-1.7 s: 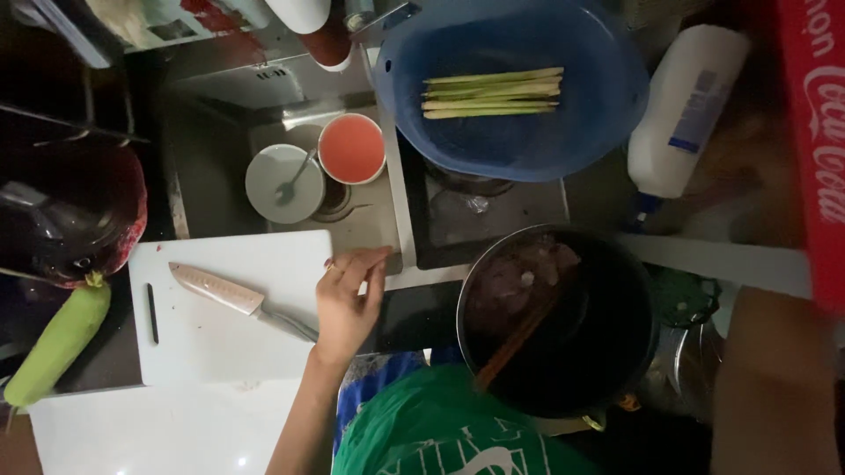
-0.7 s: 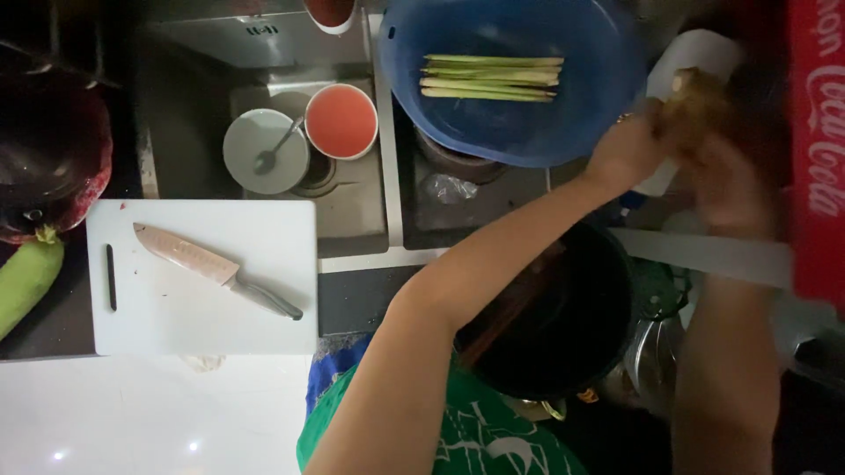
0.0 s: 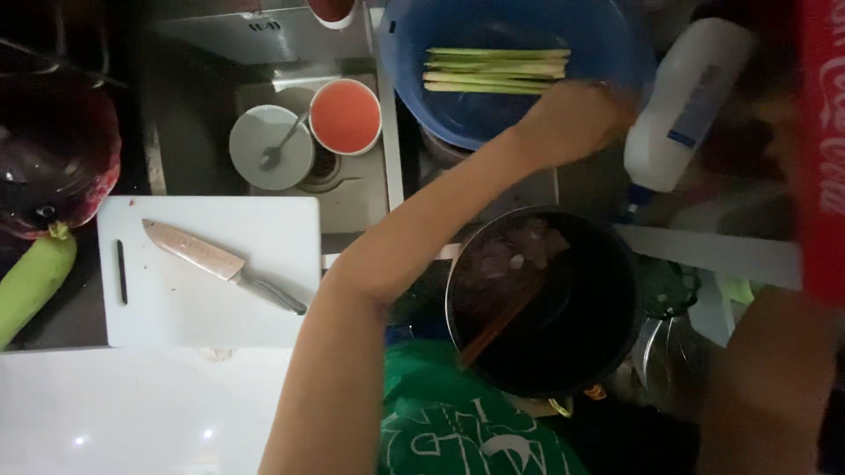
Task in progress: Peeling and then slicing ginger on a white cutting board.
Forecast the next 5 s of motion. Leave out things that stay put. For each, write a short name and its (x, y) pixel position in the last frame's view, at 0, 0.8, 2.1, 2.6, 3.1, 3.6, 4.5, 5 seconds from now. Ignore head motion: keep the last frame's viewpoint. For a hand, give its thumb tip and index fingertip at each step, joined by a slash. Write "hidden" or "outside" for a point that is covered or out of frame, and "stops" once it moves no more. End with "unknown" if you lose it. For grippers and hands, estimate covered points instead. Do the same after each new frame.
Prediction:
steel kitchen knife: (224, 265) (224, 265) (358, 255) (390, 228) (361, 243) (378, 238) stops
piece of ginger: (562, 180) (358, 275) (393, 228) (390, 227) (387, 226) hidden hidden hidden
left hand: (617, 129)/(627, 115) (365, 292)/(368, 275) (382, 240)/(391, 228) (394, 245)/(403, 232) (384, 243)/(385, 219) (374, 238)/(386, 237) (371, 235)/(388, 243) (381, 238)/(385, 235)
right hand: (745, 270)/(722, 263) (584, 332)/(587, 316) (370, 300)/(396, 250) (399, 287)/(410, 239) (371, 291)/(391, 243) (380, 269)/(390, 245) (377, 271)/(388, 246) (385, 257)/(389, 243)

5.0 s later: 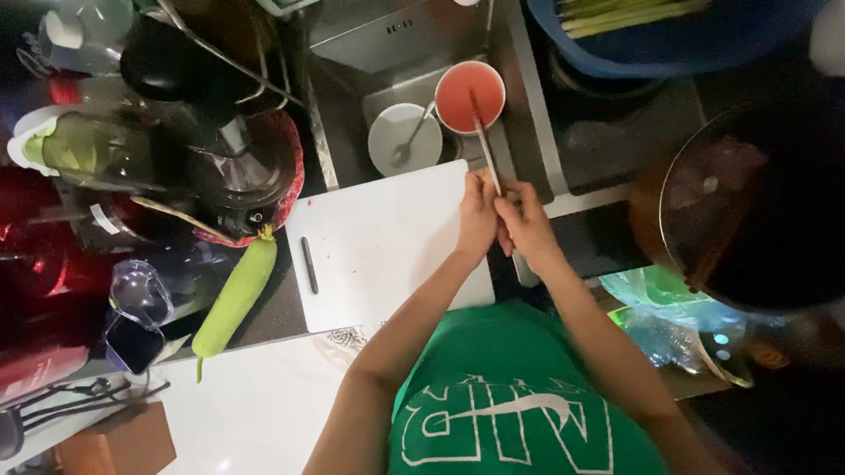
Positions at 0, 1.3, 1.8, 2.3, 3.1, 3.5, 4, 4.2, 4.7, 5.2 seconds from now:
steel kitchen knife: (494, 175) (483, 177) (470, 171) (471, 186) (504, 167) (494, 180) (500, 177) (492, 181) (491, 179) (499, 168)
piece of ginger: hidden (489, 161) (481, 160) (473, 159) (473, 187) (474, 180) (470, 183) (474, 182) stops
left hand: (491, 182)/(493, 181) (475, 167)/(485, 167) (473, 170)/(483, 165) (462, 153)/(479, 163) (457, 164)/(480, 178) (460, 166)/(474, 183) (456, 167)/(476, 173) (461, 167)/(477, 179) (462, 165)/(479, 170) (458, 162)/(480, 180)
right hand: (501, 196)/(498, 188) (488, 212)/(497, 165) (482, 211)/(491, 168) (485, 222)/(494, 175) (509, 185)/(498, 179) (502, 189)/(492, 172) (509, 185)/(499, 187) (498, 195)/(491, 176) (499, 192)/(487, 167) (508, 184)/(495, 178)

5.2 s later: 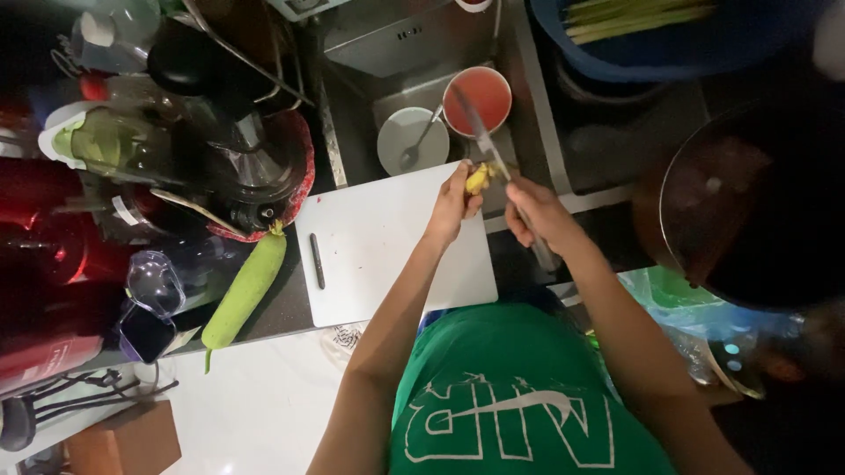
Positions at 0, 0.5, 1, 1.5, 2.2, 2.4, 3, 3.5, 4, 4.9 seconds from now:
steel kitchen knife: (502, 169) (500, 174) (491, 176) (482, 188) (506, 167) (497, 175) (481, 200) (484, 203) (491, 183) (506, 168)
piece of ginger: (478, 178) (477, 177) (478, 182) (477, 173) (484, 185) (480, 178) (485, 175) (484, 190) (474, 196) (472, 177)
left hand: (462, 163)/(483, 181) (461, 160)/(486, 175) (464, 163)/(483, 171) (464, 157)/(483, 170) (469, 165)/(481, 169) (473, 157)/(479, 159) (475, 159)/(482, 165) (478, 173)/(486, 180) (473, 172)/(485, 177) (456, 151)/(470, 162)
right hand: (511, 184)/(498, 179) (504, 186)/(495, 169) (504, 187)/(497, 175) (490, 197)/(489, 166) (519, 182)/(506, 206) (508, 198)/(491, 182) (490, 219)/(491, 179) (495, 216)/(491, 178) (502, 204)/(488, 186) (516, 194)/(502, 174)

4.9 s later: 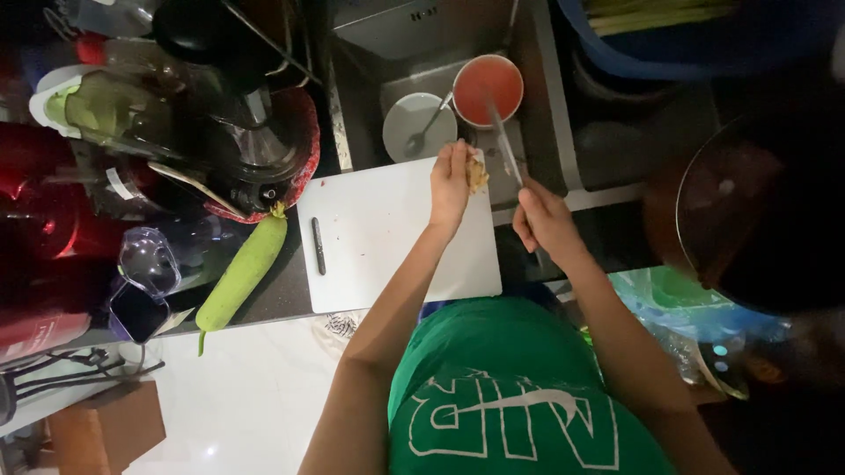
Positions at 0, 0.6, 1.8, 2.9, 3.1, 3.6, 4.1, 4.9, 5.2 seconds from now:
steel kitchen knife: (512, 165) (521, 164) (498, 197) (525, 174) (529, 162) (499, 193) (499, 195) (503, 187) (497, 192)
piece of ginger: (477, 173) (489, 170) (499, 168) (508, 183) (513, 168) (503, 173) stops
left hand: (462, 145)/(476, 157) (476, 141)/(485, 150) (480, 144)/(500, 150) (495, 163)/(508, 165) (507, 181)/(513, 156) (500, 188)/(502, 159) (495, 196)/(502, 181) (497, 191)/(500, 169) (497, 193)/(501, 170)
right hand: (521, 192)/(507, 171) (528, 187)/(514, 169) (506, 211)/(510, 171) (534, 188)/(524, 178) (538, 180)/(530, 154) (512, 209)/(530, 157) (513, 211)/(523, 163) stops

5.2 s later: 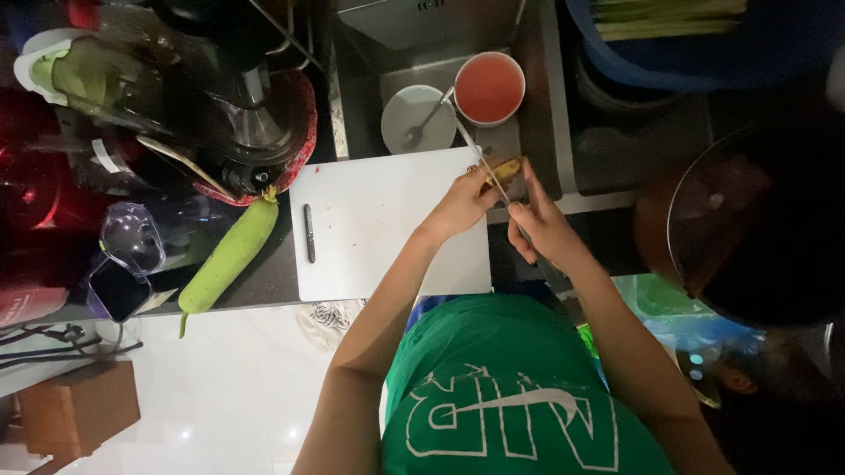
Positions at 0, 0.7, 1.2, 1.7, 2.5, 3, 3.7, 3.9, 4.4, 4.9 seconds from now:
steel kitchen knife: (498, 189) (525, 180) (502, 190) (511, 190) (505, 191) (507, 183) (526, 166) (518, 174) (506, 185) (525, 173)
piece of ginger: (503, 172) (496, 192) (502, 180) (493, 189) (493, 190) (489, 186) (492, 184) stops
left hand: (497, 189)/(502, 166) (493, 204)/(501, 189) (495, 200)/(502, 187) (495, 202)/(498, 191) (492, 200)/(495, 174) (491, 198)/(495, 173) (498, 194)/(504, 168) (500, 193)/(502, 161) stops
right hand: (512, 205)/(523, 161) (545, 185)/(517, 197) (512, 207)/(517, 169) (528, 199)/(509, 187) (520, 206)/(514, 179) (522, 207)/(521, 181) (539, 189)/(524, 190) (529, 195)/(514, 175) (516, 206)/(518, 166) (540, 188)/(527, 183)

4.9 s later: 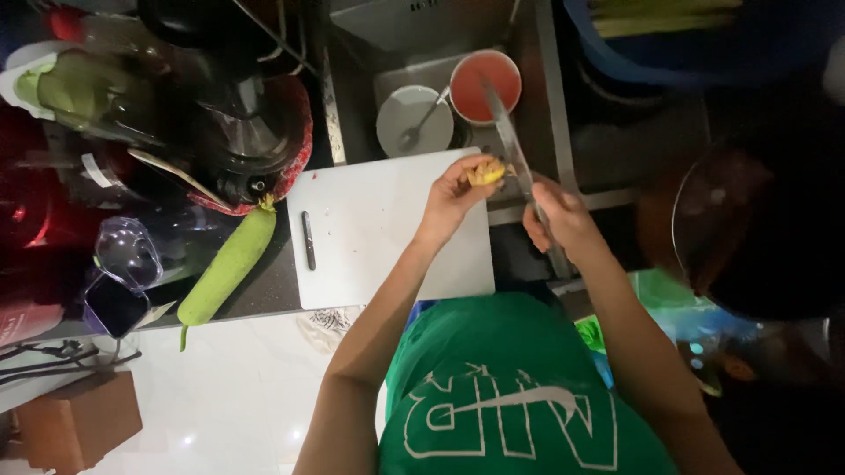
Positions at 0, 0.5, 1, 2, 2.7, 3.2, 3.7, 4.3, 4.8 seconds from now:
steel kitchen knife: (520, 169) (508, 168) (531, 156) (522, 157) (528, 158) (515, 159) (519, 154) (501, 166) (511, 172)
right hand: (536, 183)/(523, 180) (517, 187)/(508, 156) (546, 179)/(530, 200) (540, 173)/(516, 192) (549, 170)/(531, 208) (538, 167)/(529, 219) (537, 175)/(525, 203) (513, 183)/(514, 149) (522, 196)/(511, 188)

